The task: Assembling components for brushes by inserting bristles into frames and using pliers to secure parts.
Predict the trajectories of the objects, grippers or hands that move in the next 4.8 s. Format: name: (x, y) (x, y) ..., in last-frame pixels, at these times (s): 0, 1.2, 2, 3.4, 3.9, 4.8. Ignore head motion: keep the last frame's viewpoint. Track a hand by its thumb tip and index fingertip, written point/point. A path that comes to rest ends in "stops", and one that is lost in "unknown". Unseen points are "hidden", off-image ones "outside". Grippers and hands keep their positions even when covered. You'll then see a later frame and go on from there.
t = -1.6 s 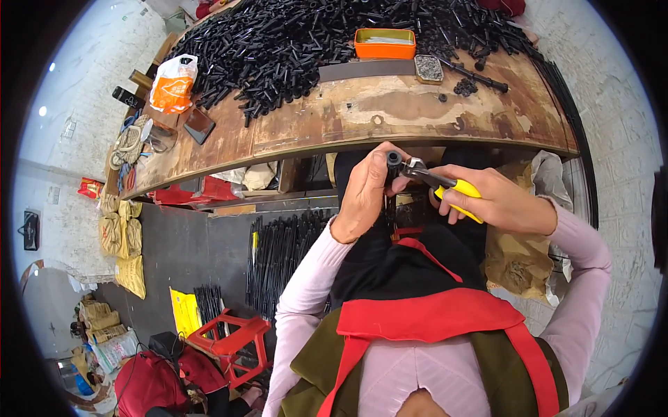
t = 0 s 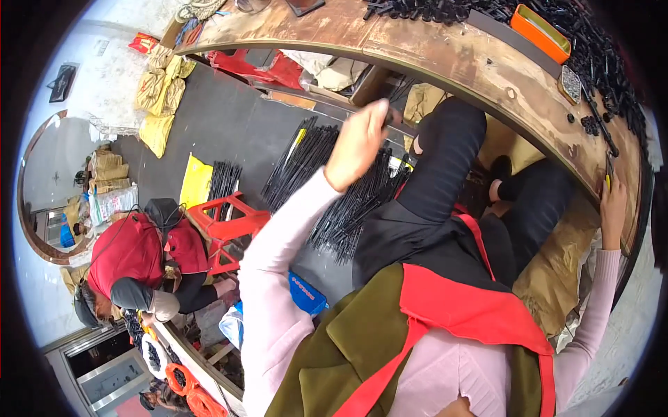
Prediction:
yellow-handled pliers: (608, 175) (607, 191) stops
flat bundle of thin black ribs: hidden hidden (644, 245) hidden (580, 88) (602, 103)
left hand: (384, 104)/(396, 121) (519, 220)/(527, 220) (500, 225)/(509, 223) (518, 84)/(530, 90) (560, 125)/(569, 133) (597, 102)/(599, 120)
right hand: (608, 183)/(615, 172) (636, 237)/(637, 235) (648, 231)/(651, 231) unknown

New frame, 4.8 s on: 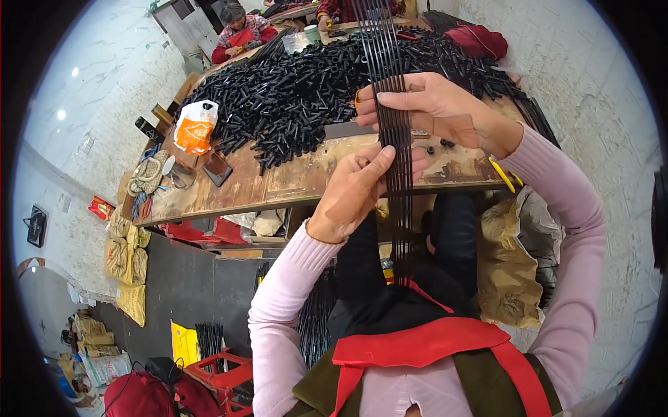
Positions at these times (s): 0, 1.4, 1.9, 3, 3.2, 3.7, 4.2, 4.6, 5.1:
flat bundle of thin black ribs: (396, 141) (375, 145) (375, 130) (370, 149) (371, 149) (371, 150) (370, 153) (372, 153) (378, 160)
thin silver wire: hidden hidden hidden (374, 123) (377, 122) (367, 133) (352, 137) (359, 140) (367, 140)
left hand: (390, 145)/(412, 148) (369, 157)/(371, 143) (387, 169)/(389, 146) (367, 133)/(372, 123) (368, 134)/(373, 123) (369, 142)/(373, 129) (370, 146)/(374, 133) (376, 149)/(379, 136) (378, 191)/(374, 158)
right hand: (382, 95)/(362, 99) (378, 197)/(366, 184) (387, 98)/(387, 97) (418, 144)/(378, 117) (420, 138)/(388, 115) (425, 133)/(405, 116) (422, 136)/(404, 120) (400, 142)/(383, 128) (426, 126)/(409, 106)

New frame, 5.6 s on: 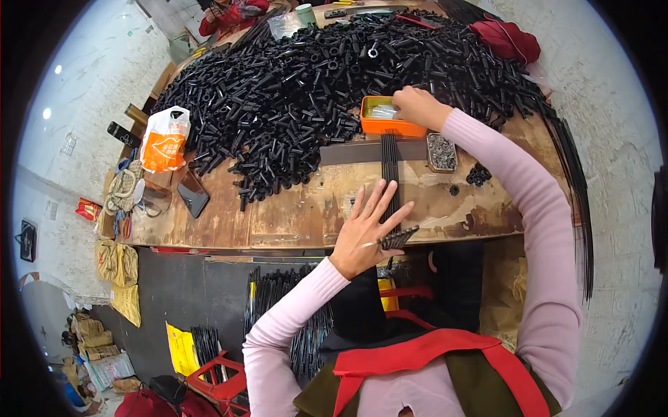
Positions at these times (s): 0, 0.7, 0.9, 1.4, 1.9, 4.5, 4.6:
flat bundle of thin black ribs: (391, 198) (389, 203) (389, 202) (389, 202) (389, 201) (386, 243) (386, 242)
thin silver wire: (391, 238) (391, 252) (392, 252) (392, 250) (393, 248) (371, 350) (372, 350)
thin silver wire: hidden (399, 136) (398, 131) (387, 135) (384, 133) (383, 142) (383, 141)
right hand: (396, 107)/(395, 105) (425, 144)/(418, 138) (417, 137)/(411, 131) (423, 145)/(405, 132) (403, 134)/(403, 129) (420, 144)/(407, 135) (420, 144)/(407, 135)

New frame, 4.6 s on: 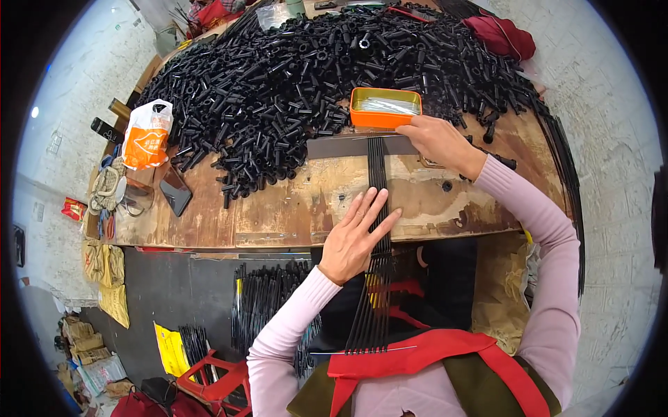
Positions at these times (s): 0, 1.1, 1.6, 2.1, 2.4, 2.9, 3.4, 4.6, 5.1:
flat bundle of thin black ribs: (379, 240) (381, 243) (382, 242) (383, 241) (382, 241) (377, 208) (512, 110) (412, 288) (410, 257)
thin silver wire: (365, 351) (372, 356) (374, 356) (374, 355) (374, 354) (365, 254) hidden hidden hidden
left hand: (369, 234)/(400, 209) (367, 238)/(401, 209) (368, 238)/(401, 208) (370, 238)/(402, 210) (368, 239)/(401, 210) (383, 172)/(392, 151) (445, 236)/(458, 251) (420, 292)/(410, 241) (404, 306)/(408, 291)
right hand: (415, 138)/(402, 129) (406, 133)/(401, 129) (406, 133)/(398, 128) (395, 133)/(386, 125) (404, 130)/(396, 123) (388, 269)/(365, 247) (521, 66)/(497, 81) (457, 190)/(422, 209) (413, 260)/(399, 264)

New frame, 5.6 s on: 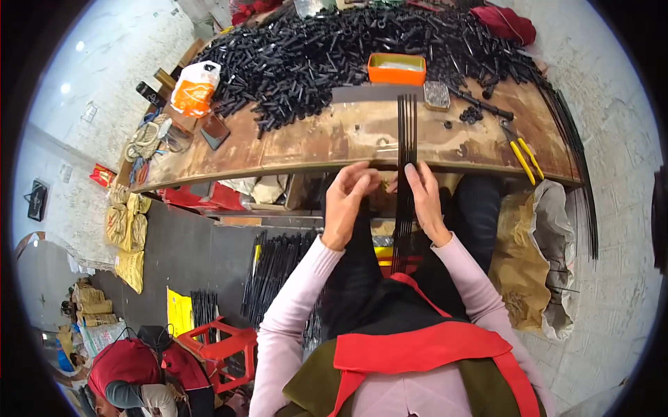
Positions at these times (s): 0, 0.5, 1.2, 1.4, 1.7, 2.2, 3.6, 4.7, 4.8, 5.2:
flat bundle of thin black ribs: (406, 182) (400, 180) (398, 178) (400, 180) (399, 180) (393, 181) (396, 177) (383, 170) (396, 163) (393, 169)
black plastic tube piece: hidden hidden hidden hidden hidden hidden hidden (272, 52) (272, 89) (180, 282)
left hand: (370, 182)/(368, 167) (371, 154)/(380, 151) (365, 152)/(372, 145) (375, 211)/(383, 209) (435, 299)/(436, 272) (445, 316)/(456, 308) (338, 207)/(335, 207) (279, 65)/(283, 53) (278, 99)/(271, 92) (185, 270)/(168, 279)
right hand: (409, 169)/(400, 174) (394, 175)/(391, 172) (394, 173)/(391, 171) (395, 172)/(391, 170) (395, 167)/(391, 167) (391, 165)/(387, 166) (393, 177)/(385, 177) (382, 180)/(376, 181) (390, 170)/(382, 171) (393, 157)/(385, 154)

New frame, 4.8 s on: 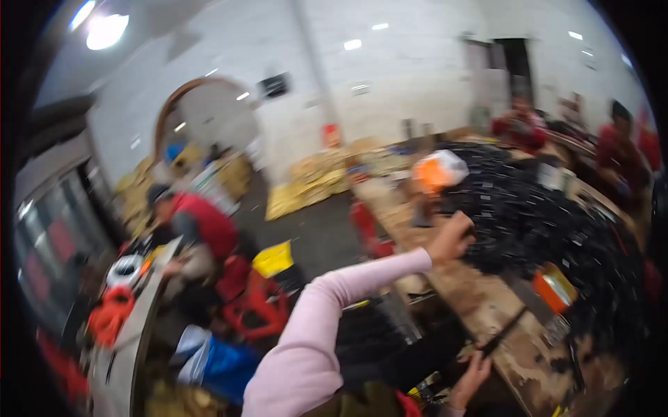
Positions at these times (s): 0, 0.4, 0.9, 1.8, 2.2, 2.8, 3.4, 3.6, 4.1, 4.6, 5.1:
flat bundle of thin black ribs: (485, 349) (481, 352) (490, 348) (471, 356) (474, 359) (475, 361) (473, 358) (472, 356) (474, 354) (470, 361) (410, 386)
black plastic tube piece: (467, 228) (299, 260) (343, 277) hidden hidden (448, 311) hidden hidden hidden hidden (441, 283)
left hand: (464, 239)/(465, 230) (310, 259)/(295, 249) (335, 281)/(344, 269) (356, 277)/(348, 257) (417, 341)/(421, 319) (459, 313)/(460, 312) (519, 248)/(515, 244) (521, 244)/(519, 244) (524, 235)/(525, 230) (514, 342)/(521, 340) (458, 296)/(463, 293)
right hand: (476, 350)/(473, 346) (488, 345)/(487, 338) (487, 352)/(488, 340) (471, 351)/(466, 349) (477, 353)/(475, 347) (476, 357)/(475, 350) (467, 359)/(465, 352) (466, 359)/(465, 352) (470, 354)/(469, 349) (485, 359)/(470, 350) (415, 376)/(411, 374)

